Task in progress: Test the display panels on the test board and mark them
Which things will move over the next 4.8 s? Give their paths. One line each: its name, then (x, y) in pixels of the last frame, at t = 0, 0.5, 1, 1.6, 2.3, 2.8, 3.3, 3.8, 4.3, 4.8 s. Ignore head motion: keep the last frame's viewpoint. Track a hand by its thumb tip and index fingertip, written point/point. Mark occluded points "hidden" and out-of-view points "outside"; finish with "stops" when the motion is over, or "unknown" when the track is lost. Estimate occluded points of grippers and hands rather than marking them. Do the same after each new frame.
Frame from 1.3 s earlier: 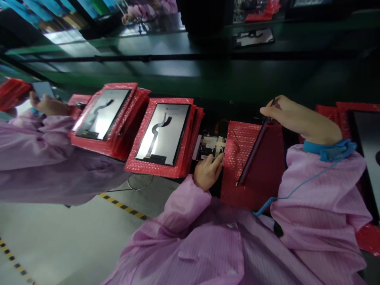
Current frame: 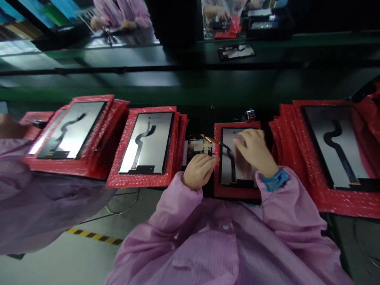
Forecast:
display panel with red bubble-wrap sleeve: (239, 157) (239, 157) (239, 157) (237, 157) (244, 152) (192, 145) (146, 140) stops
display panel with red bubble-wrap sleeve: (337, 146) (337, 146) (337, 146) (337, 146) (337, 146) (337, 146) (337, 146) (337, 146) (339, 157) (248, 155)
orange flex cable: (208, 139) (204, 137) (202, 137) (203, 124) stops
left hand: (214, 164)/(220, 159) (216, 147)/(216, 150) (215, 148)/(216, 152) (231, 172)/(225, 151) (230, 173)/(204, 151) unknown
right hand: (235, 140)/(236, 139) (221, 151)/(221, 155) (219, 150)/(219, 154) (252, 127)/(251, 124) (281, 116)/(272, 118) (252, 124)/(250, 121) (234, 136)/(230, 132) (291, 187)/(302, 179) (315, 204)/(308, 203) (254, 207)/(263, 199)

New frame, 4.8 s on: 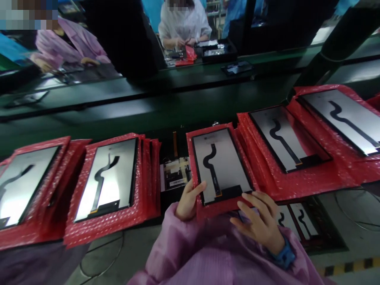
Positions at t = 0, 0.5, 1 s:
left hand: (209, 181)/(208, 178) (187, 179)/(189, 176) (178, 150)/(174, 139)
right hand: (233, 215)/(237, 205) (223, 201)/(227, 177) (206, 172)/(206, 149)

